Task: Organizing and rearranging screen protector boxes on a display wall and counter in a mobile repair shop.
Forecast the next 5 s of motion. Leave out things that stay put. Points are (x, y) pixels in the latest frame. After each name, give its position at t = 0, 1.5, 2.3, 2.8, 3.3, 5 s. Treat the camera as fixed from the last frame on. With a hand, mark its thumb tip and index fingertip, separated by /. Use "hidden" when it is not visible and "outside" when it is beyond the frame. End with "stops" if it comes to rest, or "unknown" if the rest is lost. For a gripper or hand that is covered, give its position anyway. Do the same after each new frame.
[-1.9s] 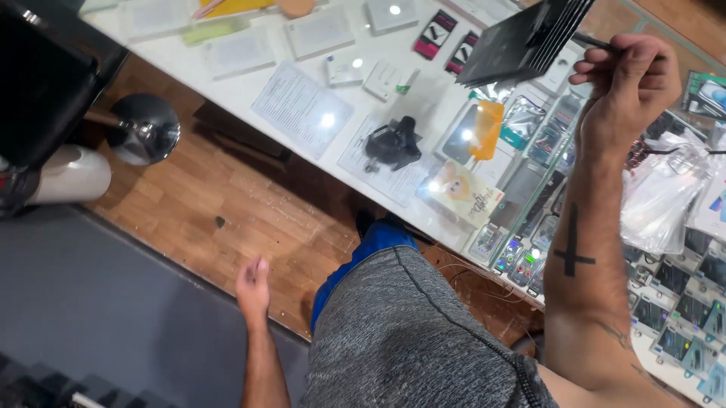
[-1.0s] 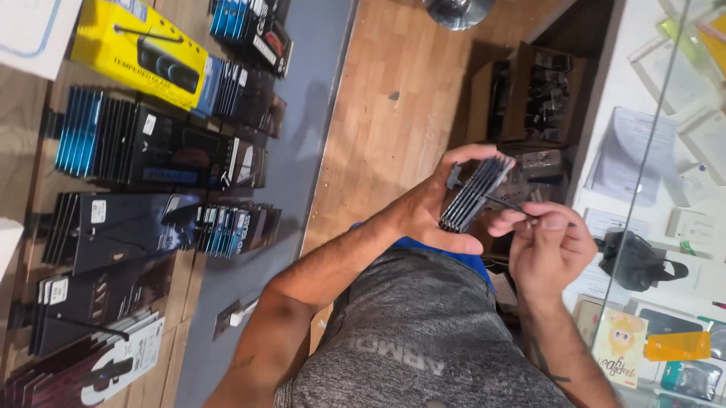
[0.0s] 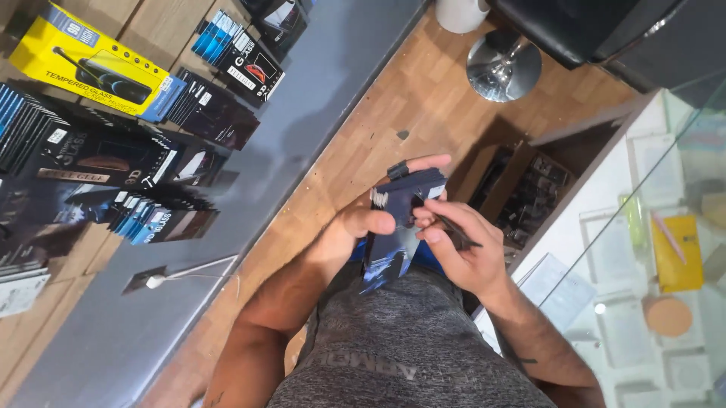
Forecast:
stack of dark screen protector boxes with peg hook: (397, 224) outside outside outside outside hidden
left hand: (389, 224)/(444, 155) outside outside outside outside outside
right hand: (421, 227)/(424, 201) outside outside unknown

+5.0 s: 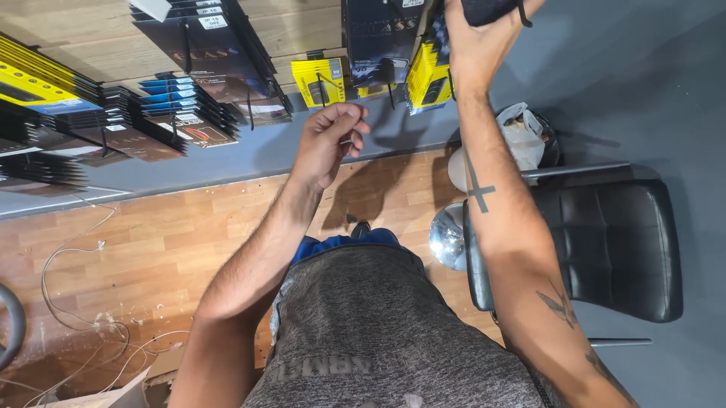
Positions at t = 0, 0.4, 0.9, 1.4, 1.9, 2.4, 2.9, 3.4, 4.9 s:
stack of dark screen protector boxes with peg hook: hidden (485, 28) (484, 24) (511, 14) (515, 18) (515, 28) (501, 40) stops
left hand: (358, 112)/(366, 115) (354, 124)/(362, 128) (481, 85)/(464, 26) outside (507, 37)/outside (505, 57)/outside (469, 78)/(455, 19) (417, 109)/(410, 64) (450, 121)/(420, 69)

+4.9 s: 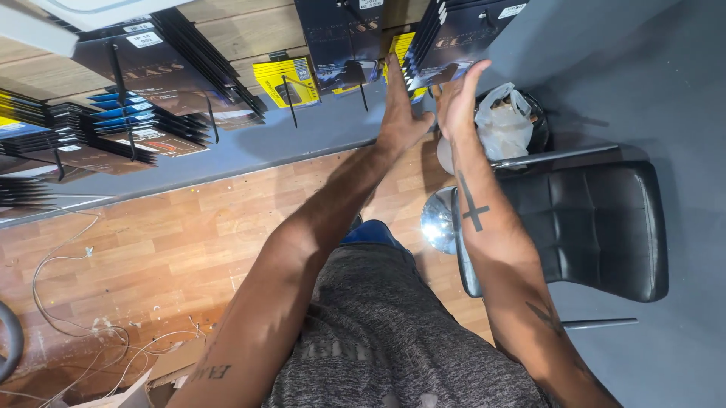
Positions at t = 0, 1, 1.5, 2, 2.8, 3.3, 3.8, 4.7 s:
stack of dark navy screen protector boxes: (343, 40) (343, 40) (343, 40) (343, 40) (349, 56) (357, 52) (355, 55) (363, 47)
left hand: (428, 112)/(392, 58) (429, 139)/(397, 78) (403, 163)/(402, 135) (293, 30)/outside (304, 84)/(299, 14) (283, 29)/outside (274, 55)/outside (291, 9)/outside
right hand: (490, 68)/(461, 48) (478, 98)/(458, 71) (501, 133)/(463, 109) (419, 4)/outside (434, 36)/outside outside (436, 9)/outside outside

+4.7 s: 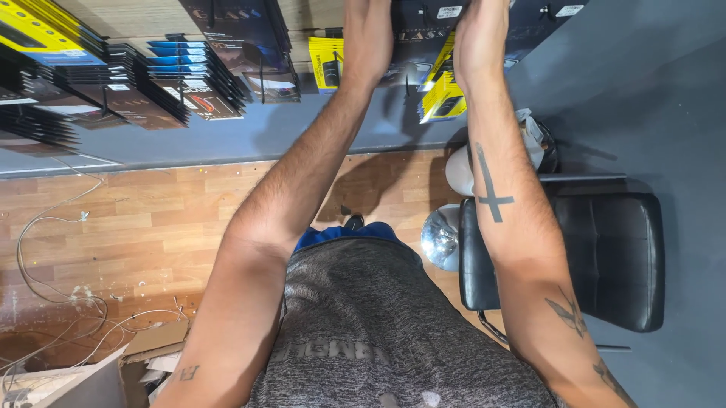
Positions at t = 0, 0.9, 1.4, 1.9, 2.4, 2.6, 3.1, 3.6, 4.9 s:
stack of dark navy screen protector boxes: (420, 36) (419, 51) (411, 51) stops
left hand: outside (379, 7)/outside (328, 65)/(350, 44) (364, 103)/(361, 69) (401, 90)/(386, 50) (399, 93)/(395, 64) (401, 121)/(391, 82) (405, 134)/(383, 88) (385, 139)/(368, 92)
right hand: outside (484, 20)/outside (466, 106)/(450, 80) (408, 84)/(430, 61) (402, 85)/(430, 55) (402, 83)/(425, 59) (415, 100)/(425, 71) (416, 115)/(434, 89) (418, 127)/(437, 93)

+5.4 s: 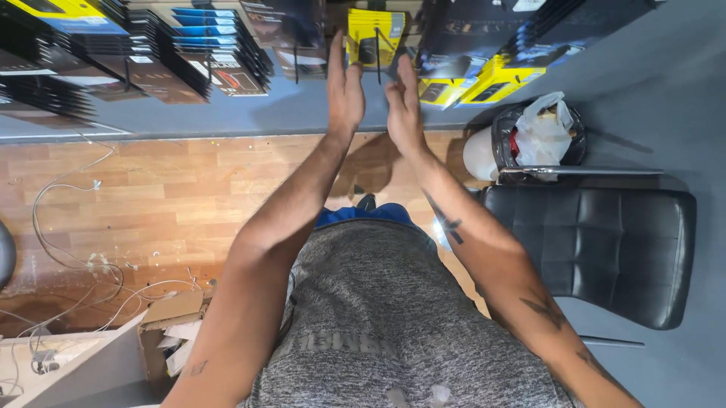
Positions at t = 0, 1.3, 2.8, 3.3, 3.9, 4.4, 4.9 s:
stack of yellow screen protector boxes: (374, 37) (372, 50) (340, 62) stops
left hand: (352, 64)/(340, 30) (364, 91)/(342, 45) (207, 47)/(199, 3) outside outside (186, 42)/outside (284, 83)/(254, 34)
right hand: (392, 85)/(406, 56) (386, 86)/(409, 46) (331, 54)/(335, 18) outside outside (327, 51)/(334, 15) (311, 67)/(325, 40)

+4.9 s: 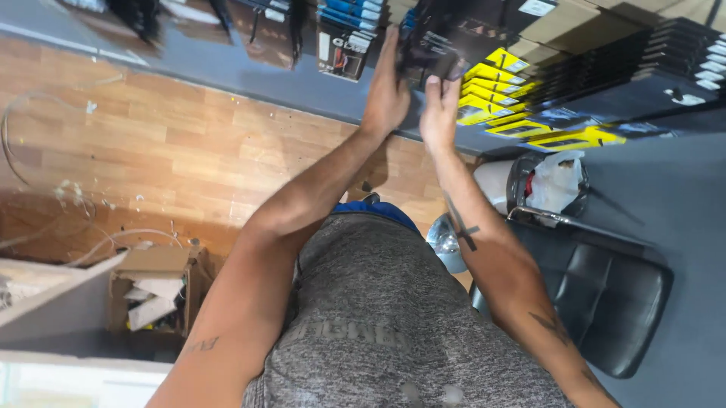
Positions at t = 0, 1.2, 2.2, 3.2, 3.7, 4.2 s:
left hand: (397, 83)/(394, 30) (411, 97)/(398, 42) (415, 106)/(394, 49) (320, 31)/outside (325, 45)/outside (326, 58)/(307, 4)
right hand: (434, 78)/(452, 56) (431, 91)/(455, 63) (423, 111)/(456, 80) (356, 46)/(393, 21) (365, 48)/(389, 20) (357, 56)/(392, 28)

